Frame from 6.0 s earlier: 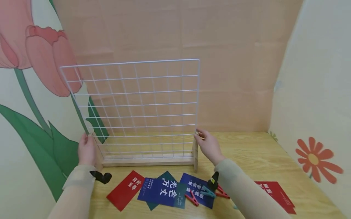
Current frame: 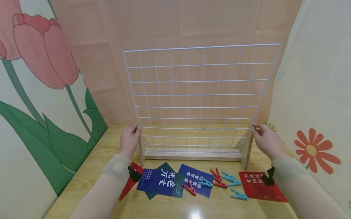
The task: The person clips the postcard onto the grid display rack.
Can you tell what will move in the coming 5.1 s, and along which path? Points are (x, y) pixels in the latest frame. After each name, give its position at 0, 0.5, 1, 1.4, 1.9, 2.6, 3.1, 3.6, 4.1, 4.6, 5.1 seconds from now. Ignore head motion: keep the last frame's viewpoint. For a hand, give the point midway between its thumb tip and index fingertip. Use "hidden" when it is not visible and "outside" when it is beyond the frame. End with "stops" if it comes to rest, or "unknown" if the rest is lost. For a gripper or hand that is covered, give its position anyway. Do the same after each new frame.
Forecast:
navy postcard reading 光芒万丈: (157, 182) (157, 182) (157, 182) (157, 182) (157, 182) (162, 185) (162, 186) (159, 181) (167, 167) (169, 157) (164, 150)
red clothespin: (190, 188) (190, 188) (190, 188) (190, 188) (190, 188) hidden hidden hidden (193, 159) (193, 154) (189, 143)

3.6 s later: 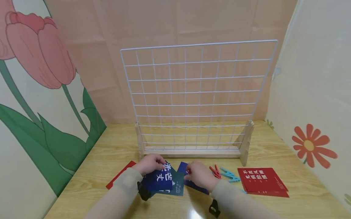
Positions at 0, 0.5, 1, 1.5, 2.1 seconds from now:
navy postcard reading 光芒万丈: (159, 179) (167, 165) (168, 155) (163, 148) (151, 125)
red clothespin: hidden (192, 157) (193, 151) (188, 141) (180, 119)
left hand: (172, 165) (168, 152) (163, 143) (157, 136) (145, 117)
right hand: (191, 175) (195, 160) (196, 148) (194, 137) (187, 117)

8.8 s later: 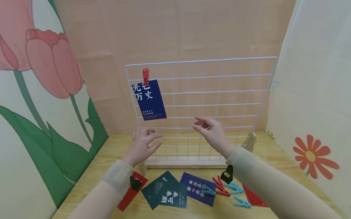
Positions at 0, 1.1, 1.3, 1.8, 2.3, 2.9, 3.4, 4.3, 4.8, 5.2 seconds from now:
dark green postcard reading 未来可期: (171, 195) (171, 195) (171, 195) (171, 195) (172, 196) (174, 197) (173, 196) (178, 190) (181, 187) (184, 188)
light blue clothespin: (208, 190) (208, 190) (208, 190) (203, 191) (204, 188) (202, 188) (203, 186) (205, 178) (205, 174) (204, 171)

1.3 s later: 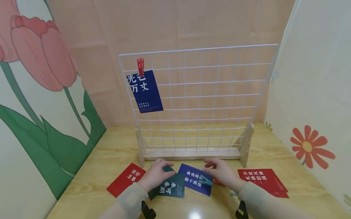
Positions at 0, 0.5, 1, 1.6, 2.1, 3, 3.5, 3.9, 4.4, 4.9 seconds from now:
dark green postcard reading 未来可期: (169, 186) (169, 186) (170, 187) (172, 188) (171, 188) (175, 182) (179, 179) (182, 180) (181, 178) (180, 171)
light blue clothespin: (206, 181) (201, 182) (202, 180) (200, 179) (200, 178) (202, 170) (203, 166) (202, 163) (202, 158) (203, 151)
left hand: (181, 169) (179, 173) (186, 178) (186, 179) (185, 176) (177, 161) (178, 159) (178, 161) (177, 159) (176, 154)
right hand: (209, 165) (207, 178) (206, 180) (205, 181) (205, 181) (204, 170) (206, 161) (205, 157) (207, 152) (209, 145)

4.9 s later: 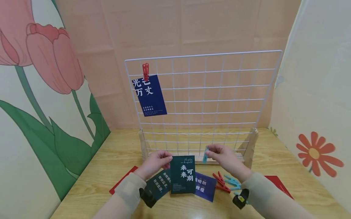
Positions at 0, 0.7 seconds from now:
dark green postcard reading 未来可期: (183, 175) (182, 153)
light blue clothespin: (206, 155) (208, 137)
left hand: (179, 158) (176, 138)
right hand: (213, 149) (215, 132)

